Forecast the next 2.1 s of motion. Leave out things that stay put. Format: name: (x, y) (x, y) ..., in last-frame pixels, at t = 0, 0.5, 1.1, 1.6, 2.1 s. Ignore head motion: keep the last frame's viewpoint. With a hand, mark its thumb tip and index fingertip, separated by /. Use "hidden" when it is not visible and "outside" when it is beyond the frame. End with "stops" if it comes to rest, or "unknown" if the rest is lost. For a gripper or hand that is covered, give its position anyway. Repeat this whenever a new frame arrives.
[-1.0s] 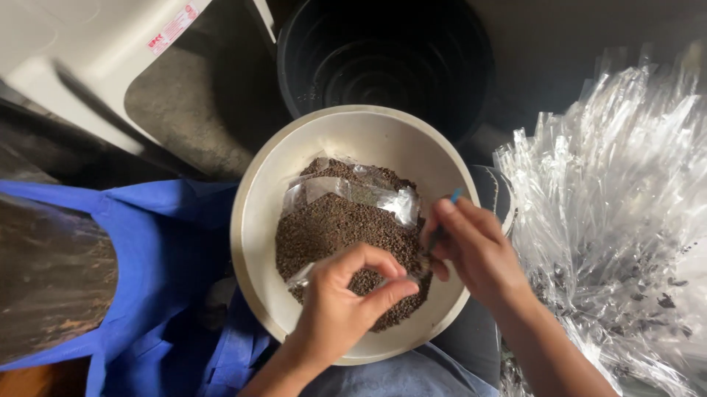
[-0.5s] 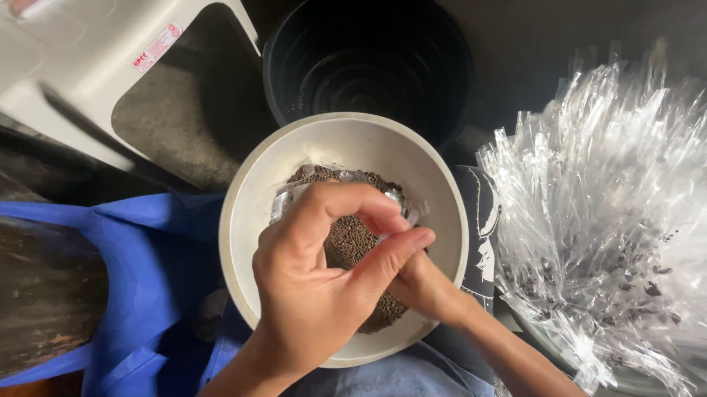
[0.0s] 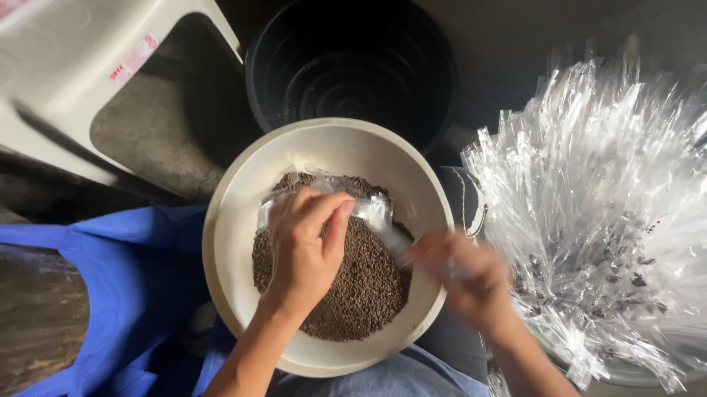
small blue-handled tool: (456, 271) (422, 231) hidden hidden hidden
small clear plastic sachet: (392, 239) (396, 244) (388, 232) (389, 215) hidden
left hand: (350, 207)/(351, 201) (387, 233)/(385, 224) (377, 213)/(379, 215) (367, 172)/(375, 181) (401, 194)/(397, 200)
right hand: (439, 272)/(447, 280) (400, 232)/(403, 231) (394, 257)/(392, 255) (411, 264)/(411, 265) (570, 237)/(551, 230)

